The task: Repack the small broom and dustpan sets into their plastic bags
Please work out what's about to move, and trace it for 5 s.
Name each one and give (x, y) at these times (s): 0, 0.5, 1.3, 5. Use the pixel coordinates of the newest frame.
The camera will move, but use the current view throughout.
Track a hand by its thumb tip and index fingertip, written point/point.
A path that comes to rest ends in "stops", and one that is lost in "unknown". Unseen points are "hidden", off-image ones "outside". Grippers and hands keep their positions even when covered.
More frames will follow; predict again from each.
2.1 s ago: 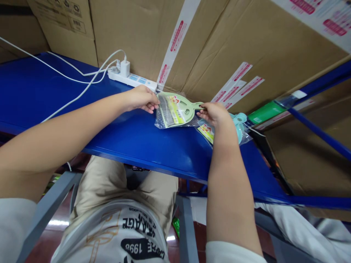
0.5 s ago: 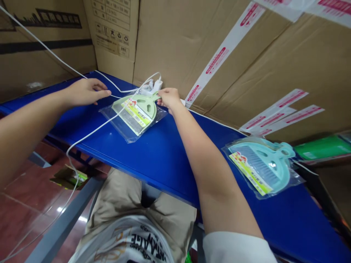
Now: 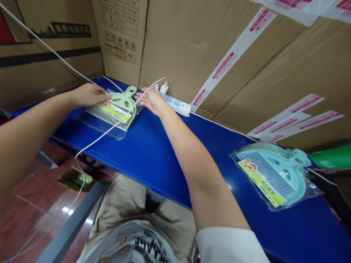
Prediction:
green dustpan and brush set in plastic bag: (114, 110) (109, 103) (107, 89) (97, 92)
light blue dustpan: (276, 173) (276, 173) (276, 173) (232, 159)
small light blue brush: (278, 173) (278, 173) (278, 173) (232, 158)
clear plastic bag: (274, 176) (274, 176) (274, 176) (228, 160)
yellow paper label card: (262, 183) (262, 183) (262, 183) (211, 163)
left hand: (110, 97)/(106, 97) (107, 89)/(100, 84) (120, 105)/(110, 97) (209, 138)/(206, 125)
right hand: (143, 90)/(139, 88) (207, 116)/(206, 115) (302, 141)/(299, 141) (240, 136)/(247, 143)

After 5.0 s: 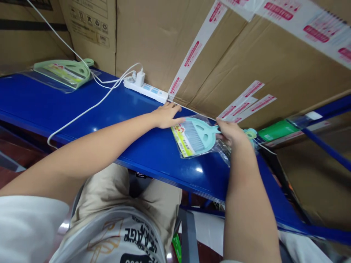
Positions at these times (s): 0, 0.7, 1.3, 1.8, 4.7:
light blue dustpan: (199, 136) (189, 121) (199, 106) (211, 106) (180, 92)
small light blue brush: (200, 136) (191, 121) (200, 107) (212, 108) (183, 94)
clear plastic bag: (195, 137) (187, 121) (199, 108) (202, 106) (189, 124)
yellow paper label card: (182, 141) (170, 120) (169, 104) (159, 108) (157, 116)
left hand: (182, 121)/(180, 111) (170, 101)/(164, 105) (176, 106)/(172, 97) (163, 108)/(163, 92) (164, 90)/(164, 92)
right hand: (208, 119)/(212, 124) (199, 116)/(207, 122) (216, 106)/(218, 113) (230, 111)/(232, 114) (138, 194)/(135, 188)

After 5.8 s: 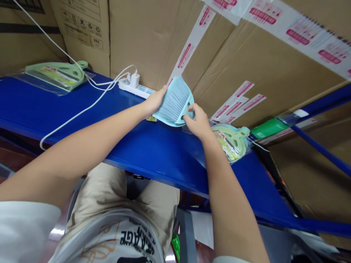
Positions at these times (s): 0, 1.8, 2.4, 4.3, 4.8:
light blue dustpan: (175, 103) (162, 92) (167, 100) (152, 114) (152, 114)
small light blue brush: (179, 105) (189, 129) stops
left hand: (167, 86)/(173, 98) (148, 80)/(153, 83) (154, 89)/(158, 91) (160, 98)/(163, 96) (160, 98)/(163, 97)
right hand: (182, 117)/(187, 114) (123, 209)/(118, 214) (180, 113)/(183, 112) unknown

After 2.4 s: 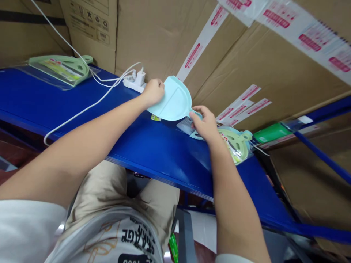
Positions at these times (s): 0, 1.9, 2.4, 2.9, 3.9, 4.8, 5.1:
light blue dustpan: (173, 100) (156, 113) (156, 113) (156, 113) (154, 111) (167, 123) (166, 121)
small light blue brush: (191, 129) (191, 129) (191, 129) (191, 129) (197, 124) (175, 109) (171, 117)
left hand: (160, 88)/(164, 91) (165, 97)/(169, 96) (165, 98)/(169, 96) (165, 99)/(168, 98) (154, 106)/(148, 95) (156, 100)/(159, 101) (161, 101)/(159, 103)

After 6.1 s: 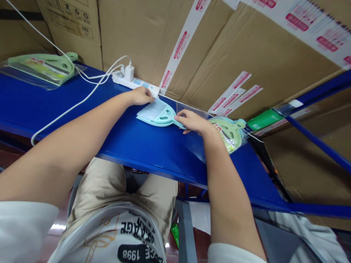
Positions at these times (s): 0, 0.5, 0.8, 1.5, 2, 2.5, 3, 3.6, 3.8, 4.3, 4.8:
light blue dustpan: (158, 115) (158, 116) (158, 116) (172, 94) (160, 90) (156, 93) (159, 85) (163, 92) (163, 92) (163, 92) (166, 91)
small light blue brush: (161, 113) (161, 114) (161, 113) (175, 95) (163, 92) (159, 96) (162, 88) (166, 94) (166, 94) (166, 94) (169, 93)
clear plastic bag: (193, 135) (193, 135) (193, 135) (193, 135) (193, 135) (193, 119) (184, 116) (183, 117) (183, 117) (185, 116) (185, 112)
left hand: (153, 104)/(151, 102) (154, 104)/(152, 103) (154, 104)/(152, 103) (159, 75)/(165, 92) (155, 88)/(158, 85) (154, 91)/(156, 86) (154, 84)/(157, 82) (160, 89)/(163, 87) stops
right hand: (172, 119)/(174, 120) (170, 119)/(174, 123) (171, 121)/(174, 124) (182, 105)/(185, 108) (194, 102)/(193, 104) (196, 111)/(196, 113) (180, 119)/(184, 114) (183, 119)/(187, 113) (184, 119)/(187, 113) (187, 117)/(189, 111) (187, 111)/(184, 104)

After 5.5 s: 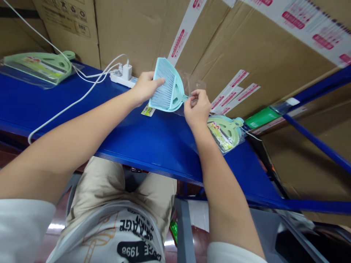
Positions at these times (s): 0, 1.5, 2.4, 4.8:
light blue dustpan: (167, 87) (169, 84) (168, 86) (185, 119)
small light blue brush: (171, 89) (173, 87) (171, 87) (187, 119)
clear plastic bag: (190, 92) (189, 93) (184, 95) (182, 121)
left hand: (165, 83)/(166, 81) (161, 79)/(165, 79) (156, 78)/(157, 80) (158, 108)/(157, 99)
right hand: (189, 102)/(185, 94) (198, 96)/(193, 98) (195, 92)/(193, 98) (201, 115)/(201, 112)

